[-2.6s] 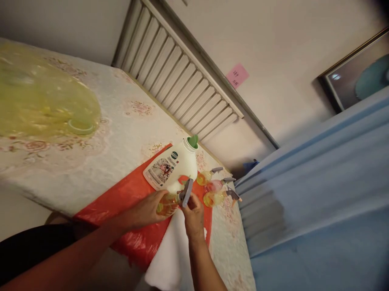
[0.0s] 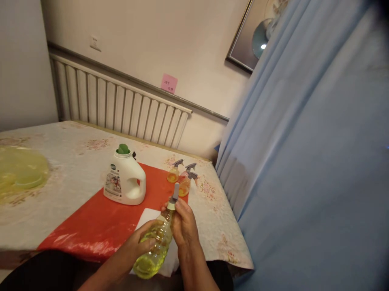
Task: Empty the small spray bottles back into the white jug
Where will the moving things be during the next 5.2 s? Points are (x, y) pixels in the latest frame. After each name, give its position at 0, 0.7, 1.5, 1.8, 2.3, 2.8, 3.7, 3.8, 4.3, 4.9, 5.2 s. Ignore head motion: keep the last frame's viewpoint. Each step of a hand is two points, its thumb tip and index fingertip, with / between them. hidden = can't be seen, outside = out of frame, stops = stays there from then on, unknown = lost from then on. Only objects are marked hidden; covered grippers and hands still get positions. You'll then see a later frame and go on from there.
yellow spray bottle with grey trigger: (156, 241) (154, 240) (152, 245) (152, 243) (151, 244) (150, 245) (154, 236) stops
left hand: (157, 236)/(165, 222) (154, 235)/(165, 221) (152, 239)/(162, 222) (153, 238)/(163, 221) (152, 238)/(162, 222) (152, 239)/(163, 223) (157, 247)/(158, 218) (158, 247)/(157, 218) (156, 245)/(156, 218) stops
right hand: (176, 201)/(173, 200) (174, 201)/(179, 198) (173, 205)/(173, 198) (174, 204)/(176, 193) (172, 206)/(173, 194) (169, 209)/(168, 199) (159, 209)/(167, 205) (158, 210)/(164, 204) (164, 208)/(162, 203) (164, 208)/(161, 205) (159, 211)/(165, 208)

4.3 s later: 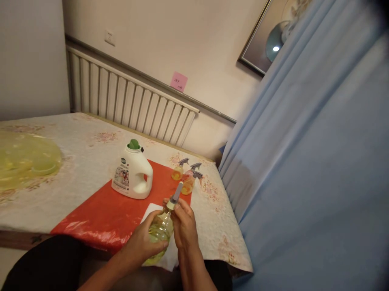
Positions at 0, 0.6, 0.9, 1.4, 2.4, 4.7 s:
yellow spray bottle with grey trigger: (162, 229) (161, 229) (162, 229) (161, 227) (164, 234) (177, 179)
left hand: (164, 240)/(164, 213) (163, 240)/(164, 213) (162, 240)/(163, 214) (162, 239)/(163, 213) (163, 246)/(165, 220) (167, 200)/(168, 197)
right hand: (175, 204)/(172, 199) (174, 204)/(171, 201) (169, 207)/(174, 204) (170, 207)/(174, 203) (172, 212)/(173, 209) unknown

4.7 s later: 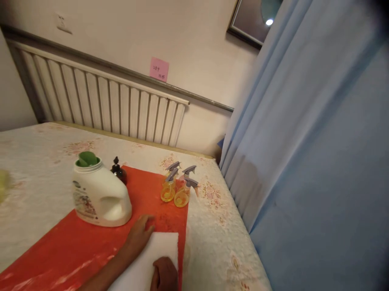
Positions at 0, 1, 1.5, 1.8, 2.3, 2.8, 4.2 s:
left hand: (152, 224)/(154, 217) (140, 274)/(146, 256) (141, 274)/(147, 255) (141, 274)/(146, 256) (139, 275)/(146, 258) stops

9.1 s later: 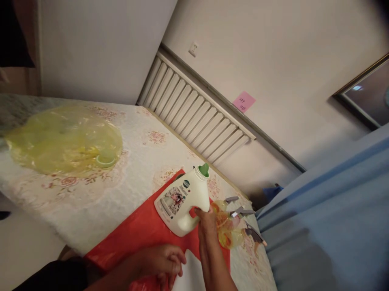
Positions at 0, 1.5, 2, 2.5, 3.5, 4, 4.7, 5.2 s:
dark green pump bottle: (198, 175) (198, 175) hidden hidden outside outside outside outside
black pump head with tube: hidden (192, 171) hidden hidden (241, 269) (237, 274) (243, 278) (244, 279)
white jug with green spout: (183, 201) (174, 214) stops
right hand: (196, 209)/(198, 205) (187, 184)/(194, 176) unknown

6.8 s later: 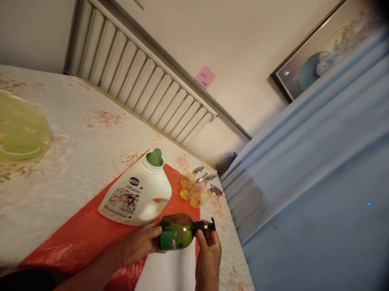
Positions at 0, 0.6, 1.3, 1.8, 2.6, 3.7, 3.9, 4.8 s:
dark green pump bottle: (176, 232) (175, 233) (169, 234) (162, 235) (158, 231) (166, 231) (167, 234) (163, 242)
black pump head with tube: (206, 226) (205, 226) (210, 223) (223, 225) (180, 210) (177, 208) stops
right hand: (200, 229)/(205, 220) (199, 230)/(203, 220) (206, 227)/(211, 218) (225, 224)/(225, 224) (183, 211)/(185, 208) (163, 239)/(176, 217) (166, 239)/(180, 216) (168, 249)/(180, 220)

